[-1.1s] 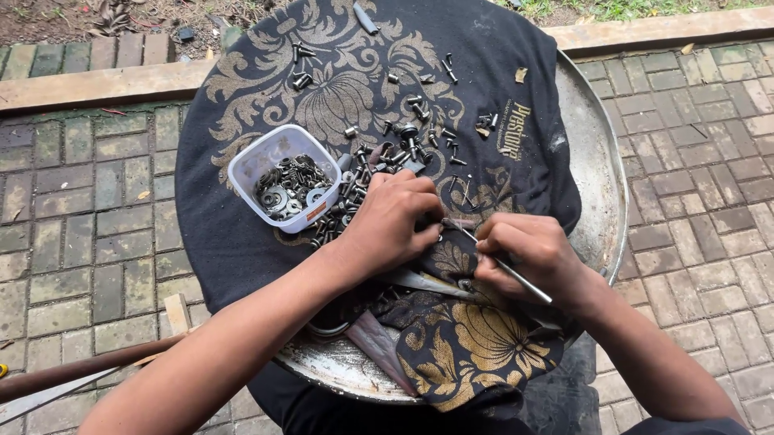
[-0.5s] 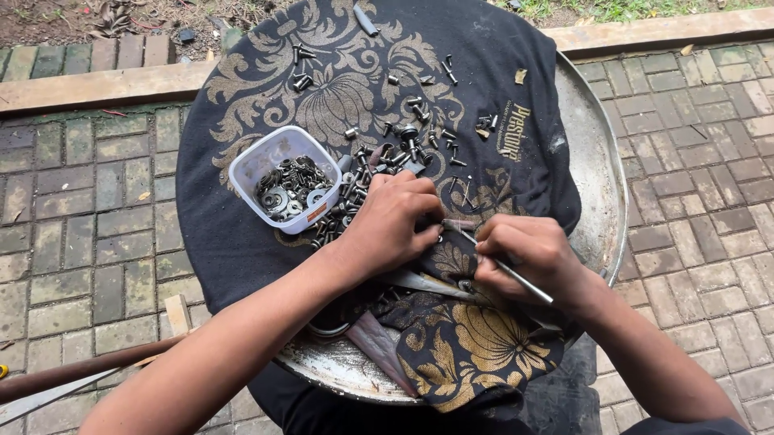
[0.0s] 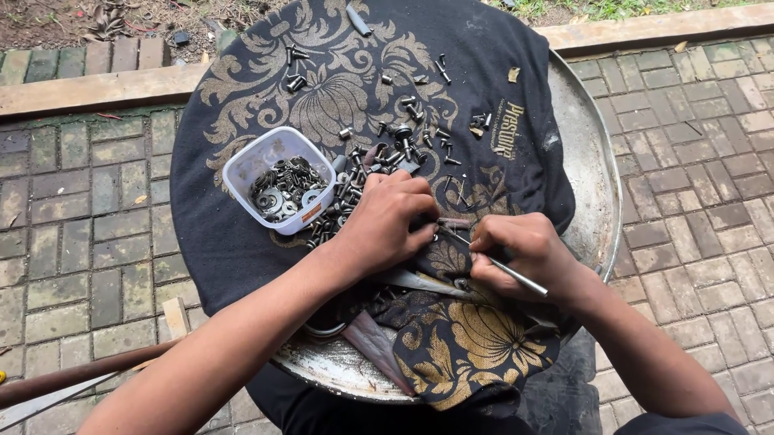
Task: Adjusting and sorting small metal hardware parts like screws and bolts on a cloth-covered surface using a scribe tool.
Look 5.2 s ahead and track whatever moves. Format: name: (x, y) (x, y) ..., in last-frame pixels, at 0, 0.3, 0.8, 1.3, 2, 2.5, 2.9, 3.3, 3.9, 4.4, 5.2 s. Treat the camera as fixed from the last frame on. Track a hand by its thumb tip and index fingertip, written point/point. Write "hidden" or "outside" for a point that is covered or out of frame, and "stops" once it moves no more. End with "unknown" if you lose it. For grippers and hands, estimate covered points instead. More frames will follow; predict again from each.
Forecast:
thin metal scribe tool: (496, 261) (499, 253) (499, 255) (495, 249) (503, 243) (504, 246) (508, 242) (511, 243) (504, 245) (506, 242) (497, 253)
right hand: (474, 249)/(482, 254) (472, 245)/(481, 243) (469, 244)/(485, 251) (466, 235)/(486, 248) (469, 229)/(492, 246) (469, 231)/(495, 247) (471, 231)/(495, 246) (472, 226)/(499, 246) (470, 228)/(498, 246) (470, 228)/(496, 246) (465, 235)/(493, 251)

